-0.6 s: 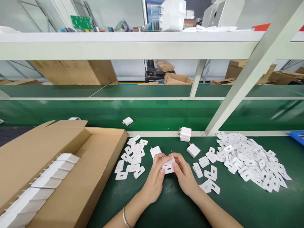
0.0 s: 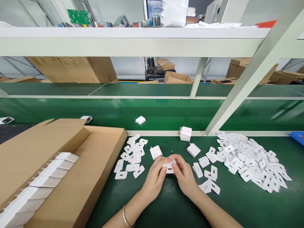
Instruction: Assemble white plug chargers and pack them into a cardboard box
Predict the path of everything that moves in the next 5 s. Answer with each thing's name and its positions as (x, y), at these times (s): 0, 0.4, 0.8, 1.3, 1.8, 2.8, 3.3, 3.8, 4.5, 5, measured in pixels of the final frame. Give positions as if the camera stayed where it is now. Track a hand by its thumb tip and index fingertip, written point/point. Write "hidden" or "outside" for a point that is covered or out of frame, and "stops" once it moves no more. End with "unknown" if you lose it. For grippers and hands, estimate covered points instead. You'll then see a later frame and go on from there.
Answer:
white plug charger: (169, 166) (169, 166) (169, 162) (167, 158) (152, 149) (157, 148) (150, 145) stops
white plug charger: (193, 150) (193, 150) (193, 150) (193, 150) (194, 150) (174, 156) (166, 158) (166, 158) (166, 159) (168, 162)
black tweezers: hidden hidden hidden hidden (173, 168) (173, 168) (167, 176) (188, 157) (185, 151) (185, 151)
white charger cover plate: hidden hidden hidden hidden hidden hidden hidden hidden (208, 152) (194, 147)
left hand: (166, 166)/(174, 161) (168, 171)/(171, 163) (167, 168)/(165, 153) (165, 161)/(166, 151) (153, 152)/(154, 140) (158, 152)/(159, 141) (153, 151)/(150, 139) (165, 161)/(168, 152) (163, 155)/(168, 153) (165, 157)/(171, 156)
right hand: (171, 163)/(168, 162) (170, 169)/(167, 160) (173, 165)/(169, 156) (169, 163)/(168, 155) (191, 149)/(194, 143) (173, 162)/(173, 151) (173, 174)/(174, 170) (195, 158)/(195, 160) (204, 153)/(204, 151) (193, 150)/(192, 146)

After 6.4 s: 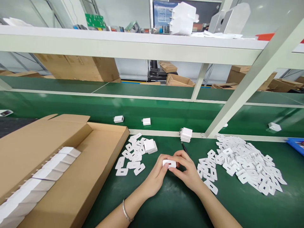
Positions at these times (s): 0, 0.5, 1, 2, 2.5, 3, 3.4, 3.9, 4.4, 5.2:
white plug charger: (169, 163) (169, 163) (170, 165) (175, 159) (176, 160) (167, 155) (173, 161) (157, 153) (150, 144) (150, 142)
white plug charger: (146, 122) (146, 122) (146, 122) (185, 120) (168, 122) (165, 132) (167, 133) (167, 133) (167, 133) hidden
white plug charger: (119, 119) (119, 119) (119, 119) (119, 119) (163, 124) (163, 136) (168, 137) stops
white charger cover plate: (170, 163) (169, 165) (170, 167) (175, 159) (176, 161) (166, 155) hidden hidden hidden hidden
left hand: (167, 161)/(173, 160) (168, 164)/(174, 157) (169, 162)/(176, 160) (171, 153)/(177, 157) (173, 156)/(178, 157) (163, 151)/(171, 151) (171, 164)/(172, 153) (158, 157)/(153, 147) (152, 146)/(153, 136) (171, 140)/(173, 130)
right hand: (171, 167)/(167, 158) (173, 160)/(168, 156) (172, 160)/(169, 159) (183, 121)/(183, 118) (167, 127)/(168, 123) (167, 137)/(167, 132) (169, 165)/(169, 160) (184, 159)/(181, 153) (201, 159)/(201, 156) (197, 167)/(196, 162)

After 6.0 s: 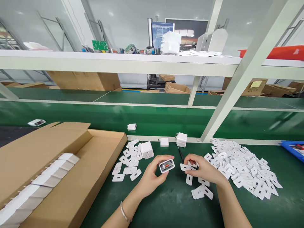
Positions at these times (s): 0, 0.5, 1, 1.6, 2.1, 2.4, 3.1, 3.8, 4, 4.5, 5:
white plug charger: (167, 165) (164, 167) (162, 165) (160, 164) (161, 167) (162, 167) (162, 167) (163, 168) (163, 168) (156, 157) (154, 158)
black tweezers: (181, 155) (181, 155) (180, 157) (177, 160) (182, 162) (179, 161) (173, 156) (173, 150) (170, 149) (172, 153) (163, 156)
white charger cover plate: (186, 167) (177, 163) (164, 169) stops
left hand: (166, 171)/(172, 159) (163, 172)/(170, 161) (161, 168)/(166, 158) (160, 166)/(163, 157) (161, 169)/(165, 159) (161, 168)/(166, 159) (162, 168)/(166, 160) (162, 169)/(166, 161) (163, 168)/(168, 161) (158, 158)/(158, 152) (150, 155)/(158, 154)
right hand: (186, 170)/(186, 167) (178, 167)/(175, 163) (179, 156)/(175, 150) (177, 162)/(176, 158) (185, 165)/(177, 167) (183, 169)/(174, 169) (182, 169)/(173, 169) (183, 163)/(176, 163) (181, 162)/(175, 163) (186, 163)/(174, 160) (169, 172)/(166, 171)

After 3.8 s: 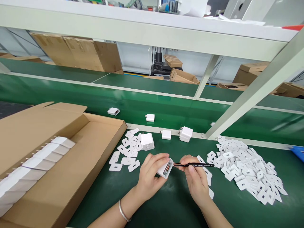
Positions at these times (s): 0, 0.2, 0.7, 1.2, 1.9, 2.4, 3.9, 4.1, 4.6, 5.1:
white plug charger: (166, 168) (166, 168) (158, 152) (157, 153) (156, 158) (163, 162) (169, 161) (168, 159) (165, 159) (163, 164)
white plug charger: (114, 111) (114, 111) (114, 111) (114, 111) (114, 111) (114, 111) hidden (198, 124) (197, 140) (200, 141)
black tweezers: (194, 165) (190, 162) (179, 152) stops
white charger cover plate: (167, 167) (167, 167) (167, 167) (165, 167) (167, 163) (170, 165) (168, 160) (165, 157) (160, 159) (159, 167)
left hand: (164, 166)/(170, 160) (165, 166)/(172, 160) (160, 153)/(160, 146) (152, 150)/(160, 149) (152, 152)/(160, 155) (168, 161)/(167, 160) (169, 156)/(171, 160) (168, 151)/(170, 157) (163, 153)/(169, 156) (163, 158)/(169, 159)
right hand: (190, 164)/(181, 163) (187, 162)/(179, 163) (188, 160)/(176, 155) (170, 168)/(167, 166) (172, 165)/(170, 163) (175, 167)/(172, 162) (189, 115)/(191, 111) (191, 122)/(193, 120) (199, 144)/(195, 139) (168, 166)/(163, 159)

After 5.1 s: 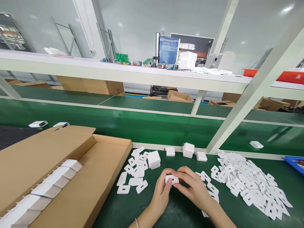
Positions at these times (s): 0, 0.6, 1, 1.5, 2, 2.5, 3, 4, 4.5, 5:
white plug charger: (172, 180) (175, 183) (177, 183) (176, 181) (176, 182) (176, 182) (177, 183) (178, 182) (178, 179) (155, 159)
white charger cover plate: (172, 180) (175, 186) (177, 184) (176, 183) (176, 184) (177, 184) (177, 185) (178, 185) hidden hidden
left hand: (171, 174)/(176, 175) (172, 183)/(179, 176) (174, 178)/(181, 176) (171, 177)/(180, 173) (171, 179)/(180, 176) (174, 180)/(181, 178) (174, 179)/(182, 177) (175, 180)/(183, 176) (179, 187)/(173, 166) (160, 162)/(156, 151)
right hand: (176, 182)/(171, 175) (179, 177)/(172, 176) (181, 175)/(175, 178) (179, 177)/(174, 177) (179, 177)/(174, 178) (177, 178)/(174, 179) (182, 175)/(175, 178) (179, 178)/(175, 178) (184, 184)/(178, 172) (184, 172)/(181, 165)

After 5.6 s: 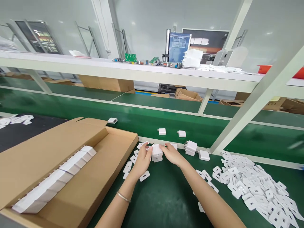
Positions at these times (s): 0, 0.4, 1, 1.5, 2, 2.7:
white plug charger: (157, 155) (159, 161) (158, 165) (159, 167) (105, 136) (99, 136)
white plug charger: (158, 160) (159, 155) (158, 158) (159, 160) (110, 132) (103, 132)
white plug charger: (157, 153) (159, 166) (159, 172) (160, 174) (99, 140) (93, 139)
white plug charger: (156, 149) (159, 171) (160, 179) (162, 180) (99, 144) (94, 141)
left hand: (151, 146)/(149, 142) (161, 168)/(155, 150) (159, 182)/(154, 159) (136, 199)/(136, 180) (84, 209)/(87, 204) (85, 206)/(86, 216)
right hand: (160, 144)/(161, 146) (160, 167)/(161, 150) (162, 187)/(157, 152) (164, 185)/(159, 154) (99, 149)/(113, 129) (99, 144)/(103, 125)

